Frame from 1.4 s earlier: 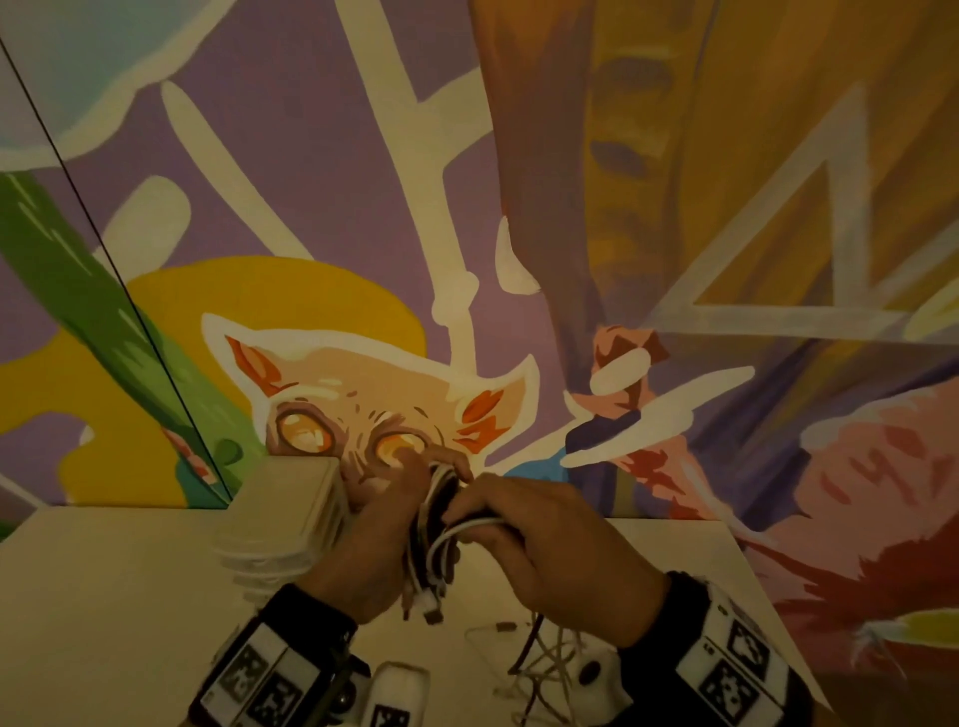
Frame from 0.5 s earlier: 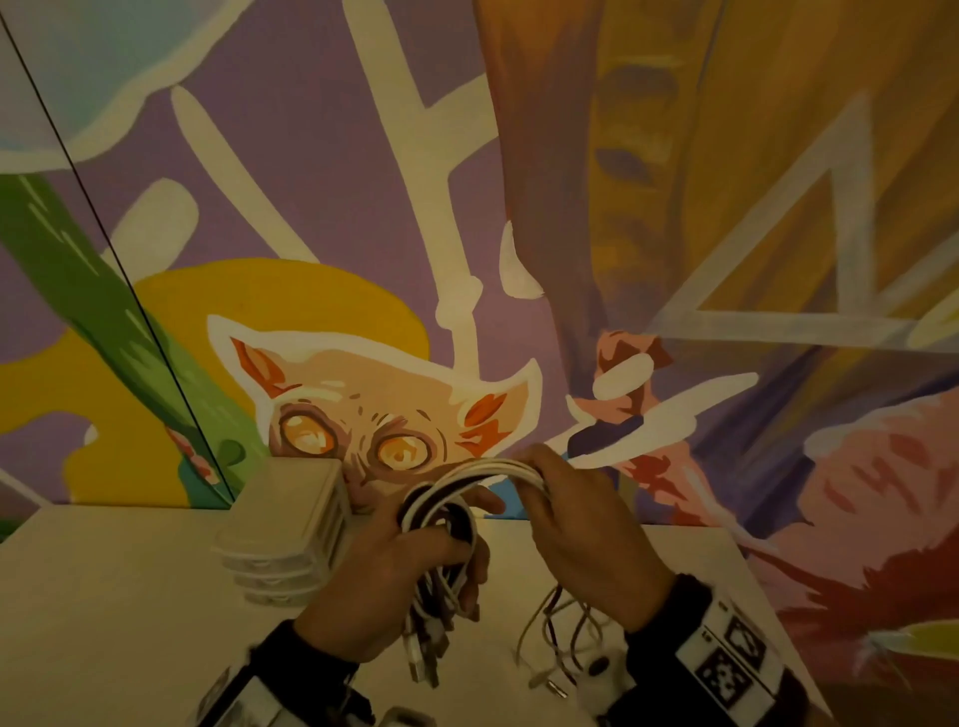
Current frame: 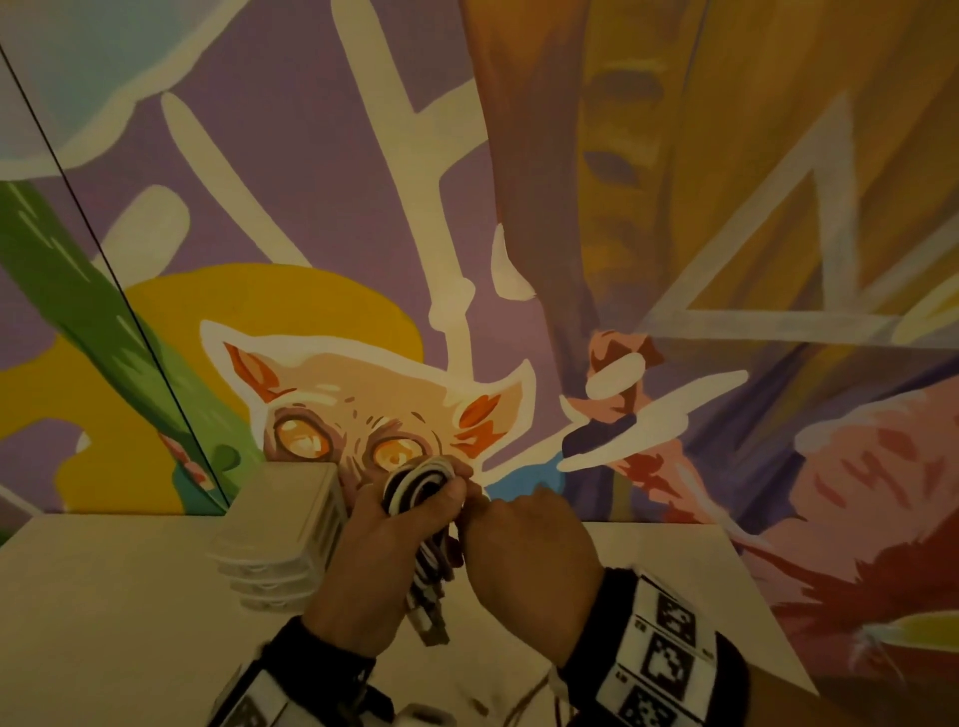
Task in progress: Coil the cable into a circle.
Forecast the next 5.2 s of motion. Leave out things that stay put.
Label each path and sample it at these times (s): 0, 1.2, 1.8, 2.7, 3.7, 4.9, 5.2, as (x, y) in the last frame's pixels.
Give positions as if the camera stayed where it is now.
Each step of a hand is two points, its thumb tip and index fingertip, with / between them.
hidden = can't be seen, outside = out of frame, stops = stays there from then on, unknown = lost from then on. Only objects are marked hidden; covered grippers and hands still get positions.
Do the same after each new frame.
bundle of black and white cables: (426, 532) (446, 417) (407, 497) (415, 506) (391, 498) (387, 503) (412, 520)
left hand: (460, 487)/(472, 470) (466, 358)/(474, 369) (421, 442)/(446, 448) (450, 508)/(457, 452) (412, 467)/(408, 408) (416, 469)/(400, 444) (439, 532)/(439, 484)
right hand: (486, 569)/(495, 577) (423, 526)/(427, 459) (410, 570)/(398, 549) (459, 477)/(465, 457) (430, 527)/(444, 468) (464, 567)/(456, 536) (511, 628)/(466, 581)

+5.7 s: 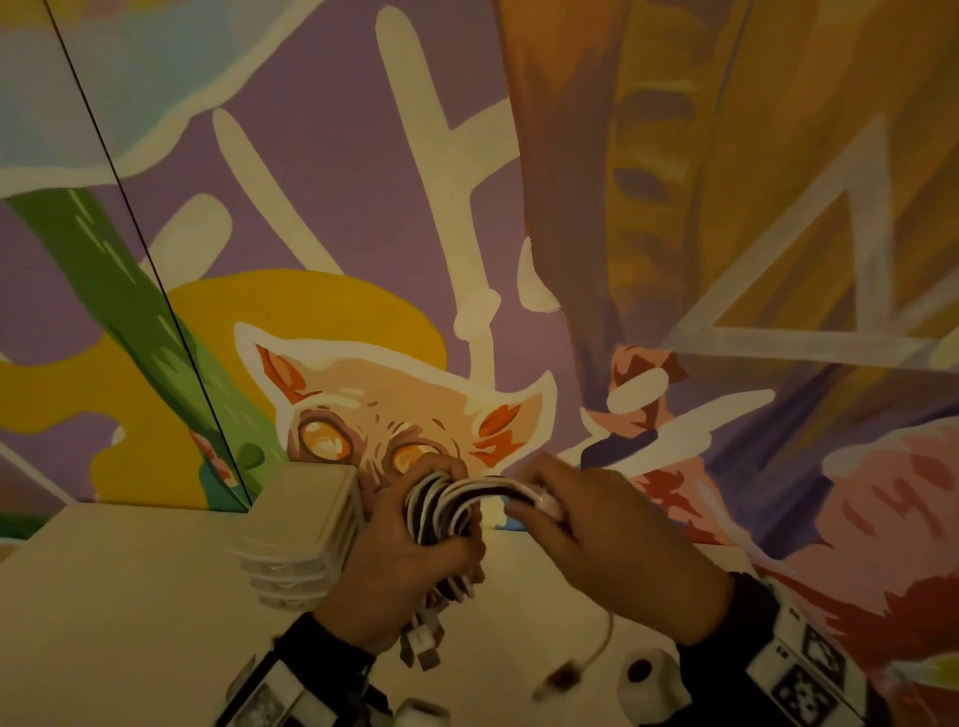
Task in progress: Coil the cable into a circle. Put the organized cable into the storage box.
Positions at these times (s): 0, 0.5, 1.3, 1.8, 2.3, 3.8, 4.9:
bundle of black and white cables: (444, 532) (466, 531) (424, 539) (465, 611) (471, 602) (284, 653) (232, 661)
clear plastic storage box drawer: (288, 565) (288, 565) (288, 565) (288, 565) (288, 565) (288, 565) (255, 585)
left hand: (486, 537)/(478, 497) (511, 518)/(505, 455) (455, 508)/(444, 490) (515, 593)/(514, 556) (496, 577)/(510, 528) (287, 603)/(289, 625) (243, 617)/(247, 623)
right hand: (496, 502)/(496, 488) (509, 530)/(530, 541) (515, 704)/(481, 663) (496, 550)/(505, 535) (511, 557)/(515, 527) (342, 603)/(353, 590) (312, 559)/(294, 538)

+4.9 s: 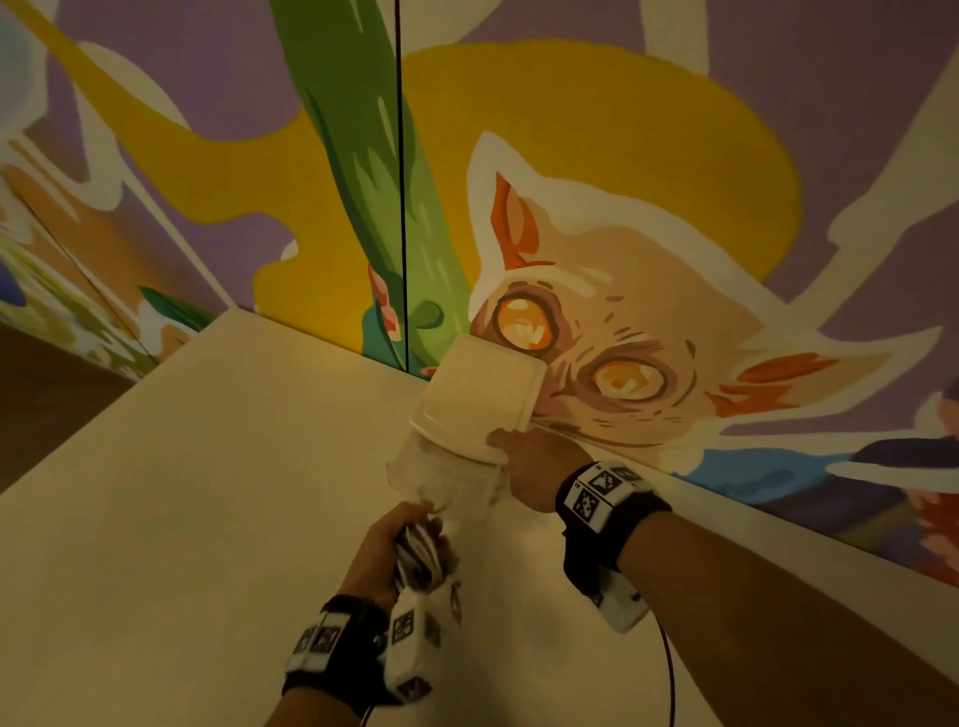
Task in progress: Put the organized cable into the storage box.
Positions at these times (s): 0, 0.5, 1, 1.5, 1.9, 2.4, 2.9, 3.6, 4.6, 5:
bundle of black and white cables: (421, 555) (374, 569) (459, 492) (458, 498) (450, 497) (437, 489) (443, 470) (446, 472) (436, 457) (436, 457)
clear plastic storage box drawer: (444, 477) (442, 502) (442, 502) (442, 502) (442, 502) (427, 504) (432, 493) (439, 495) (445, 469) (442, 469)
left hand: (433, 510)/(436, 518) (400, 524)/(390, 520) (497, 495)/(446, 449) (465, 458)/(428, 465) (447, 465)/(433, 466) (456, 594)/(434, 495) (463, 551)/(430, 490) (470, 554)/(430, 499) (444, 515)/(416, 483) (415, 491)/(408, 469)
right hand: (514, 471)/(488, 436) (514, 468)/(489, 436) (483, 473)/(489, 440) (481, 457)/(500, 461) (458, 485)/(490, 454) (456, 479)/(482, 454) (463, 475)/(482, 437) (492, 478)/(497, 443) (502, 475)/(489, 439) (492, 475)/(488, 445)

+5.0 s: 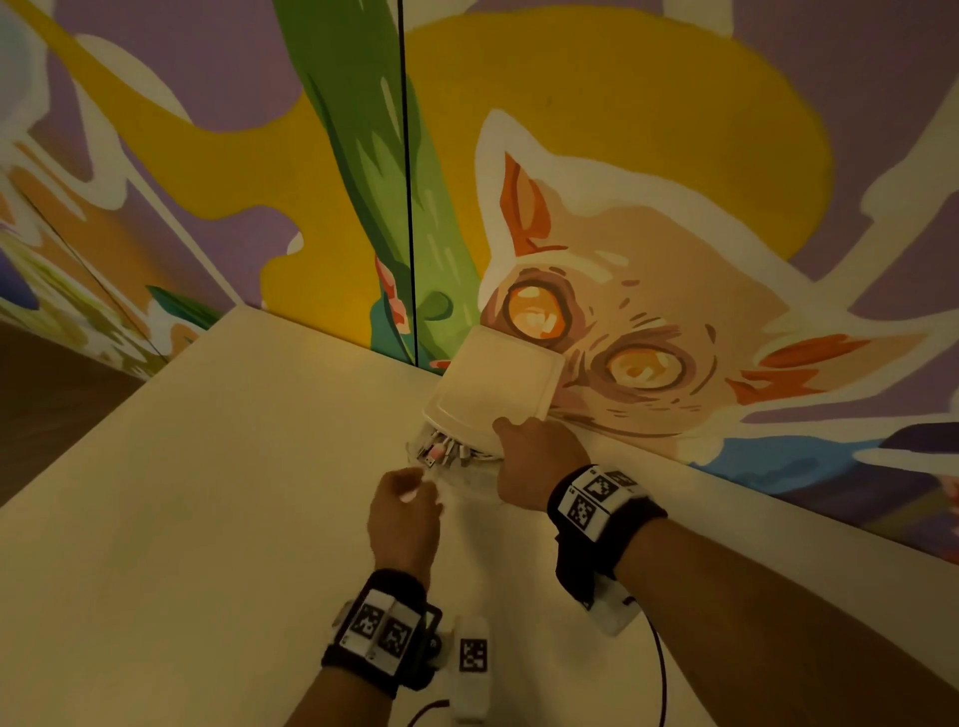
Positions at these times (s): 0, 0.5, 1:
left hand: (428, 485)/(421, 463) (447, 497)/(452, 453) (426, 490)/(411, 457)

